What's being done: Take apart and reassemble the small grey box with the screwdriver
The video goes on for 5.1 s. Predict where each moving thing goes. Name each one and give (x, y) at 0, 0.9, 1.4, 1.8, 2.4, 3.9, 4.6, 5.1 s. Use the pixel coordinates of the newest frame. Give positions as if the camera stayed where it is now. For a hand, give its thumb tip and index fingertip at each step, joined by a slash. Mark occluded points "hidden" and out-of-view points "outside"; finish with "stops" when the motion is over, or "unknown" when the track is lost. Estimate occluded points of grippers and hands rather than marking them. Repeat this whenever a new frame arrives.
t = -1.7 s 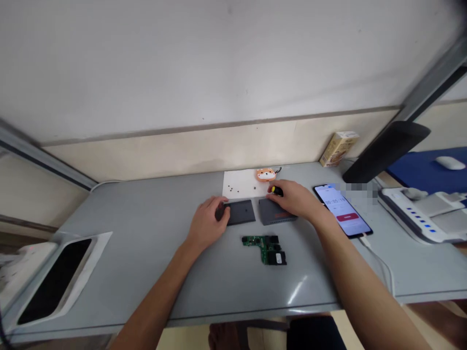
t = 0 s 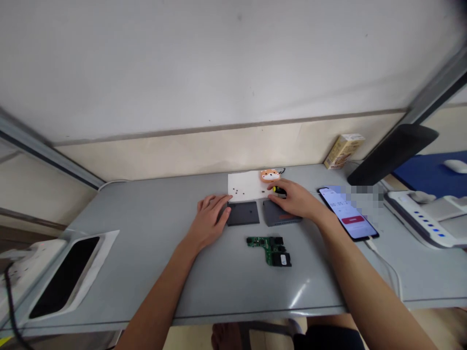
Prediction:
black and yellow screwdriver: (279, 191) (277, 193) (275, 196) (274, 197) (275, 196) (294, 231) (263, 208) (263, 212)
green circuit board: (272, 250) (272, 250) (272, 248) (271, 246) (271, 246) (272, 248) (248, 213) (247, 212)
left hand: (228, 209)/(233, 199) (238, 224)/(237, 204) (268, 248)/(265, 238) (236, 214)/(239, 213) (223, 210)/(228, 201) (233, 226)/(232, 202) (234, 229)/(227, 195) (235, 230)/(230, 197)
right hand: (271, 196)/(268, 188) (271, 210)/(268, 195) (267, 204)/(266, 199) (267, 200)/(264, 201) (267, 198)/(266, 200) (279, 232)/(277, 225) (254, 217)/(250, 208) (252, 219)/(250, 211)

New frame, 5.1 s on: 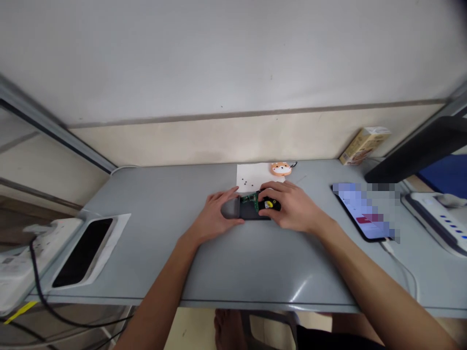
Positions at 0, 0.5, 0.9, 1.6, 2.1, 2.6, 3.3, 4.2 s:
black and yellow screwdriver: (273, 204) (272, 204) (268, 208) (328, 174) (299, 177) (298, 177) (306, 181) (297, 188)
left hand: (243, 221)/(238, 187) (243, 222)/(239, 189) (242, 221)/(238, 189) (259, 218)/(263, 194) (265, 219)/(269, 194) (264, 218)/(267, 193) (266, 221)/(266, 193) (261, 207)/(260, 205)
right hand: (261, 211)/(259, 202) (263, 212)/(261, 206) (263, 221)/(257, 206) (347, 149)/(326, 160) (299, 161)/(296, 178) (300, 161)/(297, 177) (311, 163)/(305, 179) (301, 171)/(297, 186)

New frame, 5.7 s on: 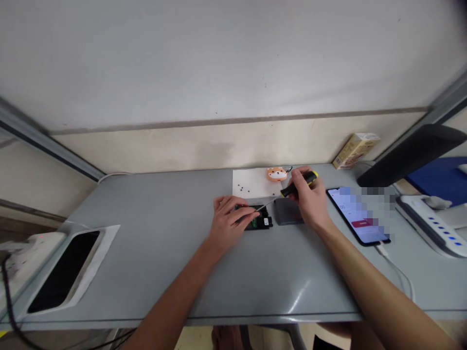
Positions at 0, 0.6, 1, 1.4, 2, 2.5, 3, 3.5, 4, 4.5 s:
black and yellow screwdriver: (292, 189) (291, 192) (290, 193) (288, 195) (284, 196) (284, 197) (282, 197) (280, 196) (276, 187) (273, 189)
left hand: (258, 212)/(255, 215) (259, 217)/(257, 206) (257, 215)/(257, 215) (262, 224)/(260, 210) (260, 228)/(262, 207) (261, 229)/(261, 214) (261, 227)/(262, 217) stops
right hand: (293, 172)/(294, 181) (289, 177)/(294, 185) (291, 176)/(294, 186) (288, 179)/(294, 188) (277, 188)/(285, 194) (275, 191)/(284, 195) (268, 196)/(277, 197) (267, 194)/(277, 196) (266, 183)/(264, 177) (281, 173)/(275, 177)

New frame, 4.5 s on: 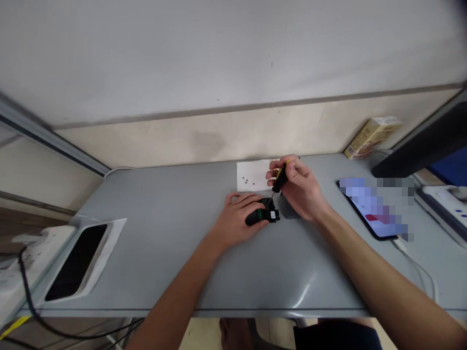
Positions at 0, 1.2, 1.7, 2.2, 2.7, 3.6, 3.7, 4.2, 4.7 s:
black and yellow screwdriver: (279, 180) (292, 180) (296, 179) (297, 179) (293, 183) (287, 178) (285, 180) (284, 183) (285, 179)
right hand: (289, 162)/(281, 168) (293, 158)/(285, 174) (299, 156)/(291, 171) (294, 159)/(294, 172) (291, 161)/(296, 174) (302, 153)/(288, 166) (296, 162)/(293, 171) (299, 162)/(291, 170) (298, 156)/(285, 162)

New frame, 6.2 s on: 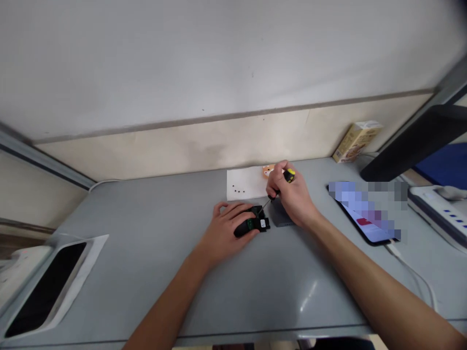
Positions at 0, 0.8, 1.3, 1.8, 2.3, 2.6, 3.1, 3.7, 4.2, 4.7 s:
black and yellow screwdriver: (280, 189) (276, 177) (294, 170) (283, 176) (272, 183) (272, 184) (270, 185) (265, 188) (262, 188) (254, 191)
left hand: (257, 230)/(257, 220) (255, 229)/(258, 219) (239, 213)/(248, 207) (237, 210)/(242, 205) (240, 212)/(242, 211) (241, 213)/(243, 211) (240, 211)/(241, 213) (227, 207)/(234, 208) (230, 209)/(237, 213) (231, 211)/(238, 213)
right hand: (280, 162)/(278, 174) (276, 166)/(277, 166) (294, 156)/(298, 160) (285, 159)/(286, 166) (276, 166)/(275, 174) (276, 166)/(275, 174) (274, 168)/(274, 172) (264, 176)/(267, 175) (262, 178)/(264, 176) (250, 184)/(254, 182)

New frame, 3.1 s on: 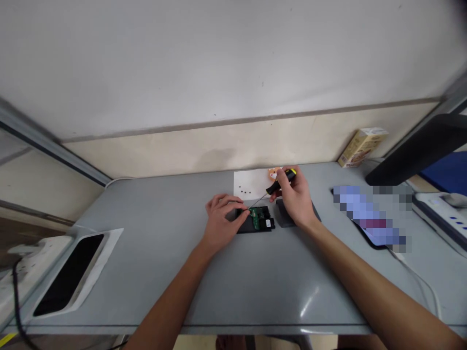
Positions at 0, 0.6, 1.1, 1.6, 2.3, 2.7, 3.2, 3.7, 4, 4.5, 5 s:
black and yellow screwdriver: (277, 186) (272, 189) (269, 189) (261, 191) (245, 186) (250, 185) (249, 187) (258, 186) (262, 189) stops
left hand: (247, 210)/(247, 212) (235, 206)/(240, 207) (237, 208)/(244, 212) stops
right hand: (281, 170)/(280, 174) (272, 177)/(274, 177) (269, 179)/(271, 178) (258, 184)/(262, 182) (237, 182)/(243, 183) (240, 179)/(248, 181) (261, 164)/(244, 166) (272, 160)/(256, 166) (262, 165)/(267, 179) (262, 166)/(266, 177) (257, 168)/(263, 178)

